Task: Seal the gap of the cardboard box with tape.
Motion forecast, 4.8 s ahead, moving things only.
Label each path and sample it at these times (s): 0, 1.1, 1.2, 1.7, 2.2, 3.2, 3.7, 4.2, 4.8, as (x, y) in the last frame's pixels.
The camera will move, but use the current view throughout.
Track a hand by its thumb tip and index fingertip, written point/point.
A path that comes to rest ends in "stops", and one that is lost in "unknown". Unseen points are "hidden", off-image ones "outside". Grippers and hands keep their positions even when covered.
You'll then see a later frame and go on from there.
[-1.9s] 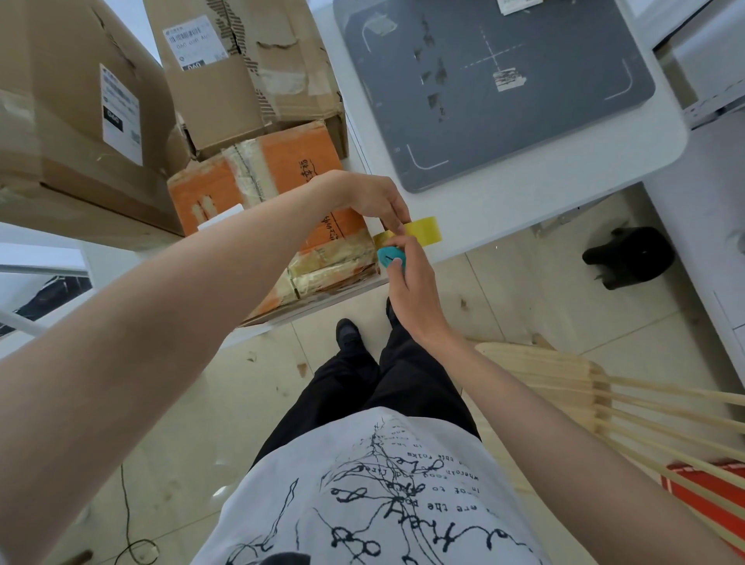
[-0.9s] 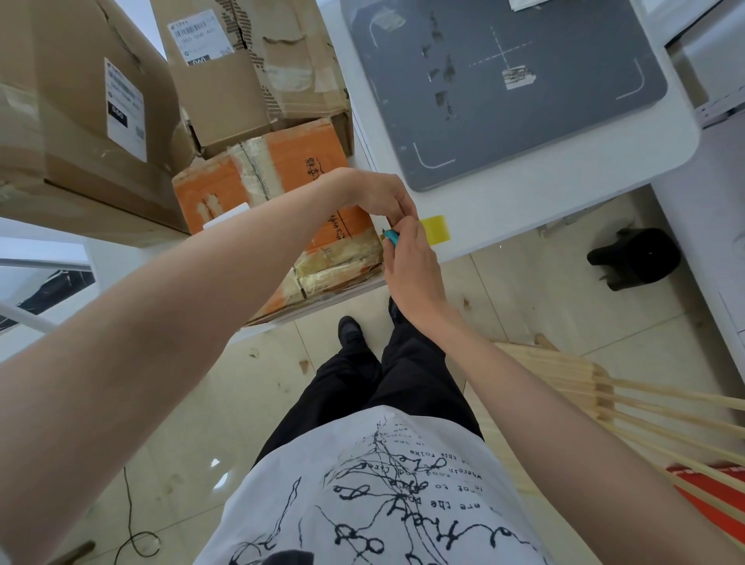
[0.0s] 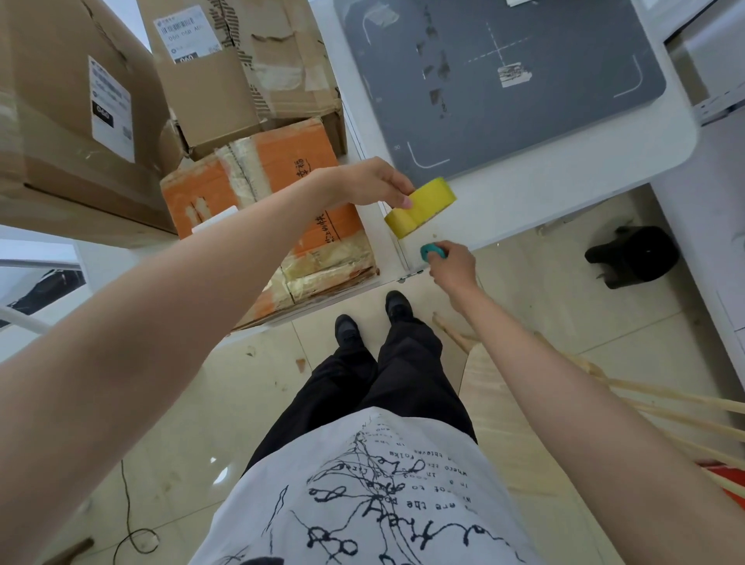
yellow tape roll: (420, 207) (408, 179) (408, 177) (371, 185) (323, 178) (326, 173) (327, 170) (323, 174) (329, 169)
small teal box cutter: (433, 252) (433, 211) stops
left hand: (410, 204)/(414, 198) (395, 178)/(402, 177) (395, 176)/(402, 175) (380, 171)/(380, 157) (309, 178)/(292, 144) (320, 182)/(298, 147) (322, 189)/(315, 170) (336, 190)/(301, 125) (326, 180)/(322, 175)
right hand: (434, 256)/(430, 248) (345, 259)/(366, 220) (346, 260)/(365, 223) (387, 202)/(385, 172) (321, 212)/(349, 198) (312, 202)/(344, 196) (311, 196)/(341, 197) (311, 205)/(335, 194) (310, 184)/(330, 187)

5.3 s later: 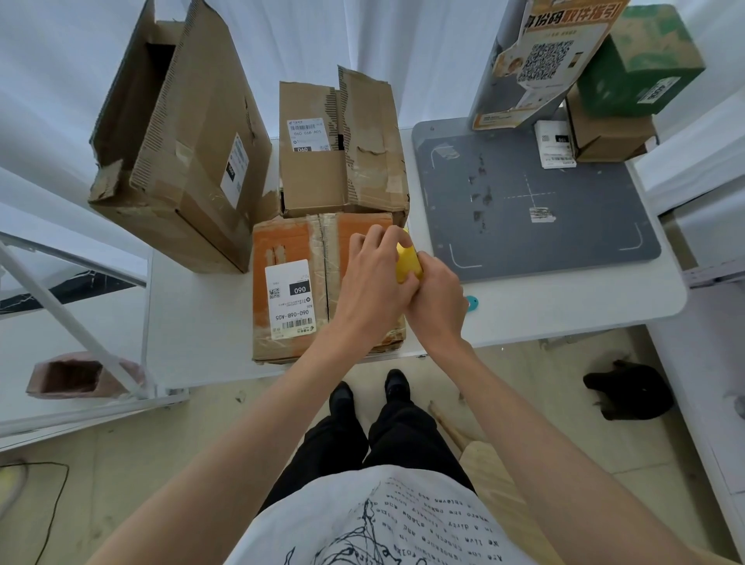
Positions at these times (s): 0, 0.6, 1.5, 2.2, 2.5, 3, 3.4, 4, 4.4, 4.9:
yellow tape roll: (406, 260) (407, 256) (401, 243) (395, 245) (390, 244) (394, 244) (395, 247) (392, 251) (392, 251) (376, 264)
left hand: (408, 272)/(409, 244) (406, 268)/(407, 246) (401, 232)/(385, 233) (388, 244)/(399, 233) (375, 250)/(389, 244) (376, 255)/(392, 243) (390, 229)/(359, 192) (384, 245)/(386, 219) (383, 252)/(386, 232) (384, 242)/(377, 223)
right hand: (391, 264)/(403, 266) (394, 262)/(404, 264) (373, 261)/(388, 250) (379, 255)/(382, 242) (372, 264)/(379, 248) (376, 264)/(380, 250) (372, 272)/(382, 250) (368, 282)/(379, 264) (368, 285)/(382, 270) (360, 310)/(377, 286)

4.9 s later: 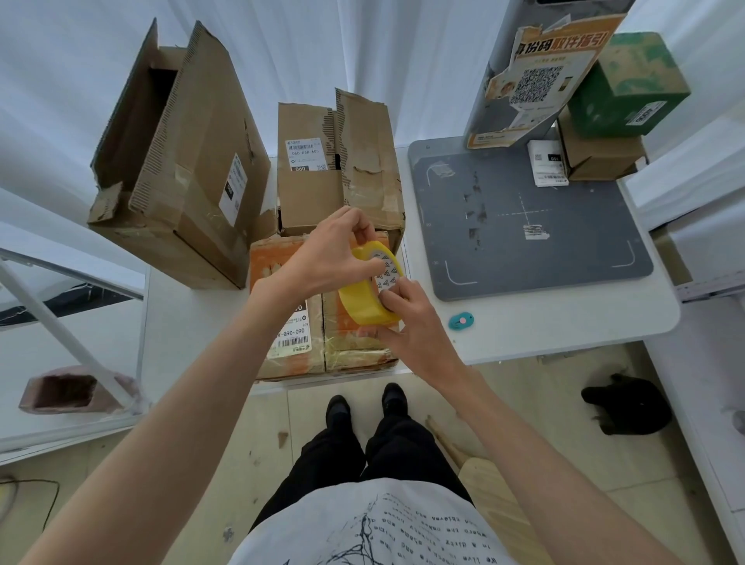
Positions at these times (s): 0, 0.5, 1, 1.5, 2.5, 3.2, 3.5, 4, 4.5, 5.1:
yellow tape roll: (371, 285) (378, 273) (386, 245) (393, 245) (393, 264) (395, 273) (391, 284) (386, 301) (379, 300) (362, 274)
left hand: (379, 263)/(372, 245) (387, 246)/(371, 237) (401, 258)/(390, 232) (404, 251)/(390, 248) (406, 266)/(396, 250) (405, 281)/(394, 285) (406, 278)/(402, 254) (376, 274)/(380, 268) (369, 276)/(369, 277) (329, 259)/(328, 256)
right hand: (355, 330)/(372, 307) (352, 311)/(366, 296) (363, 258)/(375, 266) (386, 268)/(383, 275) (384, 275)/(382, 282) (386, 289)/(384, 295) (383, 296)/(382, 301) (358, 309)/(374, 303) (353, 317)/(368, 303) (351, 298)/(353, 279)

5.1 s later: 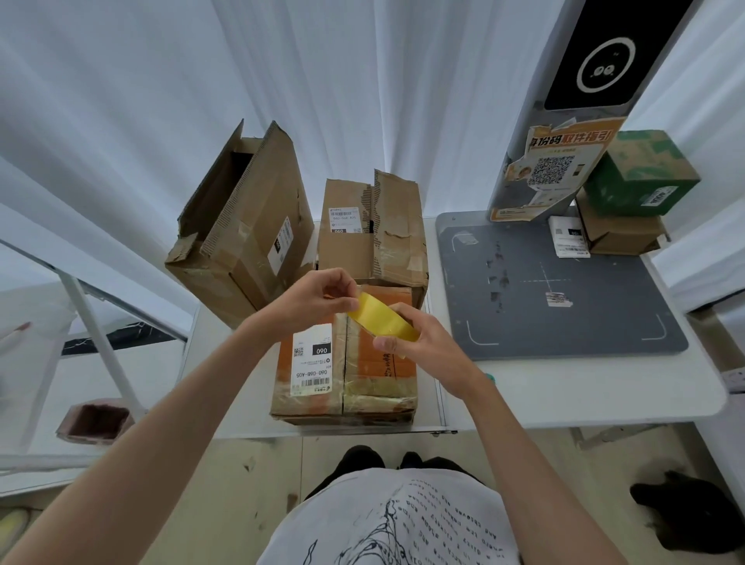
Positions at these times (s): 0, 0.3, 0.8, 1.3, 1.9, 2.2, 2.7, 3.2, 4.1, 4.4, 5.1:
yellow tape roll: (383, 318) (367, 309) (340, 328) (335, 321) (338, 310) (337, 308) (337, 307) (336, 307) (335, 309) (339, 308) (334, 368)
left hand: (355, 303)/(355, 300) (328, 273)/(328, 272) (336, 258)/(337, 255) (345, 266)/(347, 264) (348, 275)/(351, 273) (353, 272)/(355, 270) (352, 280)/(355, 277) (352, 284)/(357, 282) (354, 286)/(349, 292) (356, 287)/(353, 288) (347, 283)/(351, 280)
right hand: (372, 337)/(375, 322) (342, 308)/(363, 319) (332, 326)/(333, 321) (328, 306)/(328, 314) (321, 307)/(325, 317) (319, 305)/(323, 314) (319, 301)/(324, 314) (317, 303)/(323, 314) (317, 302)/(323, 313) (325, 305)/(324, 320) (329, 336)/(318, 356)

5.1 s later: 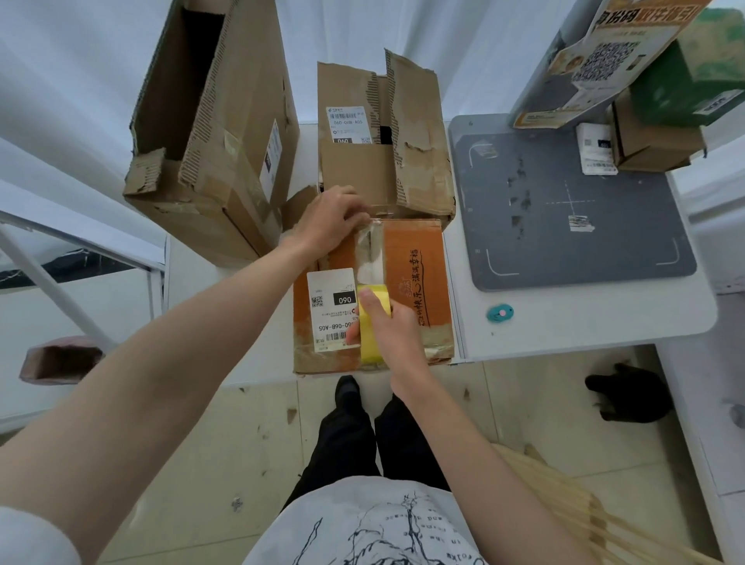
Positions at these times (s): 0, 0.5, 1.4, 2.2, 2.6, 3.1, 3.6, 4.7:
yellow tape roll: (374, 324) (378, 329) (376, 320) (371, 328) (381, 367) (377, 375) (369, 366) (380, 369)
left hand: (366, 214)/(370, 209) (356, 264)/(380, 231) (360, 323)/(378, 249) (352, 317)/(380, 248) (348, 332)/(383, 248) (357, 369)/(381, 276) (359, 354)/(383, 285) (359, 360)/(389, 296)
right hand: (365, 287)/(352, 310) (367, 287)/(356, 313) (347, 347)/(359, 335) (343, 337)/(352, 330) (362, 345)/(361, 362) (361, 350)/(359, 370) (366, 357)/(355, 356) (380, 357)/(365, 359)

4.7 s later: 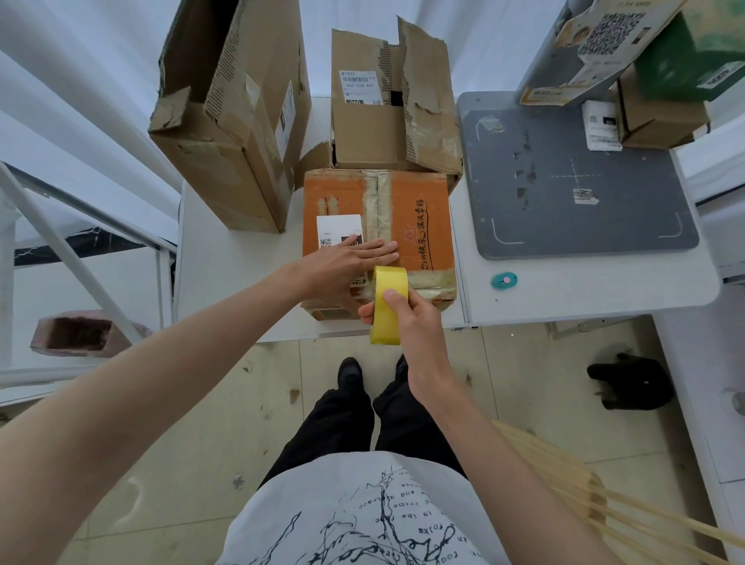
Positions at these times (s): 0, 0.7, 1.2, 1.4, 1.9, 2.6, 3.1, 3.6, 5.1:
yellow tape roll: (389, 305) (391, 330) (393, 351) (389, 365) (384, 362) (384, 346) (382, 340) (386, 354) (386, 357)
small teal box cutter: (504, 281) (504, 281) (504, 281) (504, 281) (504, 281) (504, 281) (498, 281) (500, 288) (399, 308)
left hand: (367, 312)/(396, 250) (366, 304)/(398, 259) (370, 306)/(399, 261) (369, 305)/(398, 262) (368, 309)/(402, 264) (384, 336)/(368, 336) (392, 330)/(392, 335) (396, 345)/(397, 348) (396, 344)/(397, 348)
right hand: (389, 292)/(374, 297) (391, 315)/(379, 319) (391, 331)/(378, 340) (390, 345)/(375, 356) (383, 346)/(372, 354) (440, 330)/(424, 339) (497, 296)/(502, 268) (496, 288)/(504, 285) (395, 310)/(391, 305)

